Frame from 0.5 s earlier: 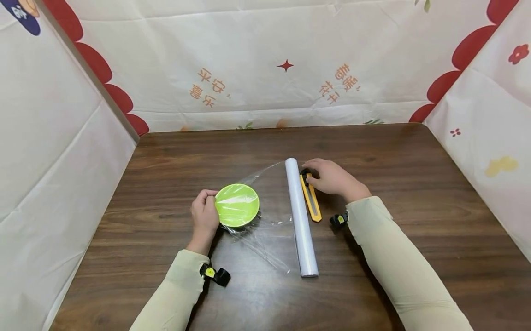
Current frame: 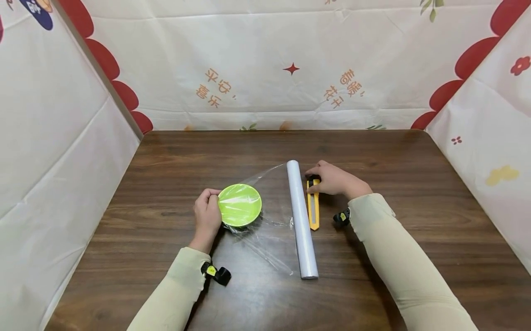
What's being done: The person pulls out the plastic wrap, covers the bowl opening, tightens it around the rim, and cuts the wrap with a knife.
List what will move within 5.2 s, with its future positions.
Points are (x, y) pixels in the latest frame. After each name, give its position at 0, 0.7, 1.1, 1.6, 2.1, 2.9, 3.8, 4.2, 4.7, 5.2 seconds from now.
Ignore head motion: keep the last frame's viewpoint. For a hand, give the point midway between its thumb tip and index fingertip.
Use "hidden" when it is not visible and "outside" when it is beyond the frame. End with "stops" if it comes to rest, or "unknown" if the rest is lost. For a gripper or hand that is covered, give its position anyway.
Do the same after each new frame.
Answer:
yellow utility knife: (314, 202) (328, 199) (338, 154) (358, 131) (344, 144) (338, 150) (344, 157) (344, 158) (340, 162) (323, 150)
left hand: (226, 194) (226, 194) (226, 194) (226, 194) (227, 195) (227, 196) (228, 196) (227, 194) (224, 190) (248, 162)
right hand: (315, 183) (339, 186) (365, 152) (362, 143) (349, 153) (344, 159) (354, 163) (351, 158) (347, 155) (328, 140)

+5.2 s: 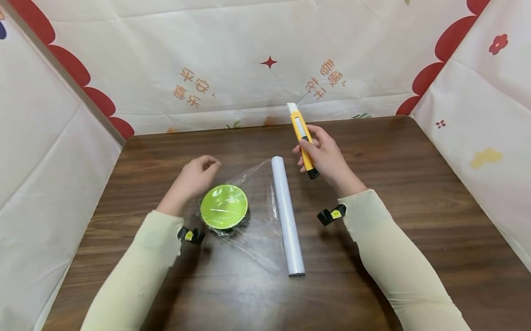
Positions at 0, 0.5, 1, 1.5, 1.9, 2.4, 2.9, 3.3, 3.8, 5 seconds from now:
yellow utility knife: (304, 144) (292, 157) (288, 165) (287, 169) (289, 170) (286, 170) (287, 171) (288, 173) (291, 179) (294, 188)
left hand: (229, 162) (271, 154) (273, 159) (271, 161) stops
right hand: (309, 134) (294, 148) (291, 160) (290, 164) (291, 166) (289, 165) (289, 167) (290, 170) (293, 175) (297, 183)

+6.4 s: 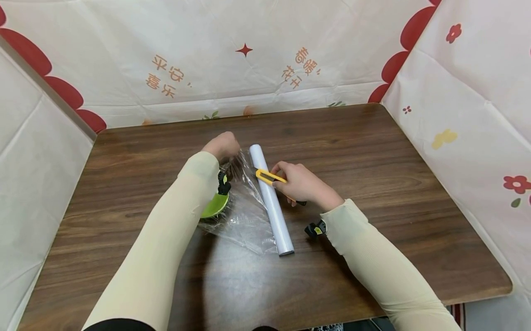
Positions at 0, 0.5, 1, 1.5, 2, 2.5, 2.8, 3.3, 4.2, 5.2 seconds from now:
yellow utility knife: (279, 184) (280, 187) (283, 192) (284, 196) (287, 201) (289, 206) (290, 211) (293, 216) (295, 229) (297, 239)
left hand: (245, 151) (243, 150) (241, 149) (240, 149) (239, 149) (238, 151) (237, 151) (236, 150) (235, 150) (231, 151)
right hand: (280, 181) (282, 184) (284, 188) (285, 192) (287, 197) (290, 203) (291, 207) (293, 212) (294, 225) (296, 235)

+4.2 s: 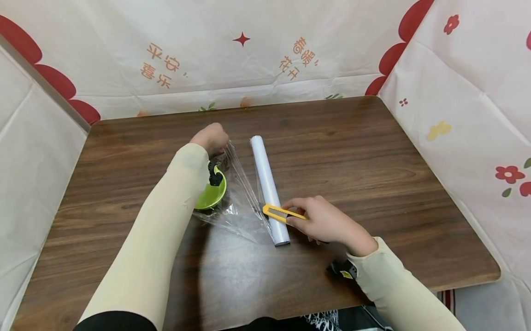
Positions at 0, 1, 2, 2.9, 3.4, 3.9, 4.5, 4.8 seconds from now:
yellow utility knife: (293, 220) (295, 230) (297, 241) (300, 249) (302, 251) (298, 185) (309, 127) (312, 126)
clear plastic wrap sheet: (231, 194) (230, 194) (229, 193) (226, 193) (227, 194) (224, 194) (219, 196) (219, 196)
left hand: (232, 143) (229, 144) (225, 142) (222, 139) (221, 143) unknown
right hand: (292, 217) (294, 226) (296, 238) (298, 246) (300, 249) (306, 189) (314, 127) (317, 123)

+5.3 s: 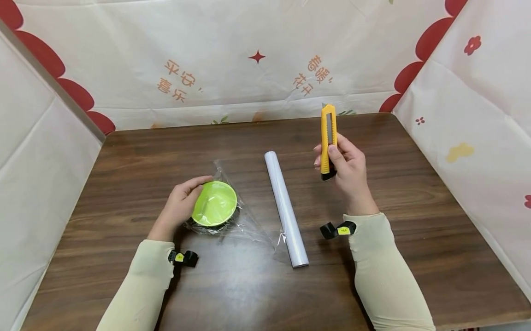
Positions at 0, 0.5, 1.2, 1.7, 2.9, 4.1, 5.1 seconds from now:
roll of plastic wrap: (285, 208) (285, 208) (285, 208) (285, 208) (285, 208) (299, 192) (294, 192)
yellow utility knife: (329, 142) (325, 142) (319, 149) (313, 171) stops
left hand: (215, 181) (213, 181) (213, 181) (213, 181) (213, 181) (215, 182) (205, 172)
right hand: (333, 140) (329, 141) (325, 148) (322, 167) (297, 181) (308, 174) (293, 169)

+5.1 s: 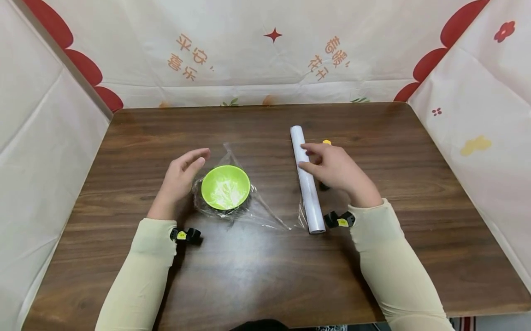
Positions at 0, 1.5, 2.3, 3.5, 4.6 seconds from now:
green bowl: (226, 188) (245, 187) (246, 161) (256, 159) (267, 149)
clear plastic wrap sheet: (238, 195) (249, 197) (247, 165) (255, 158) (267, 149)
left hand: (216, 156) (241, 153) (235, 141) (246, 140) (243, 136)
right hand: (307, 156) (262, 161) (262, 143) (278, 133) (288, 133)

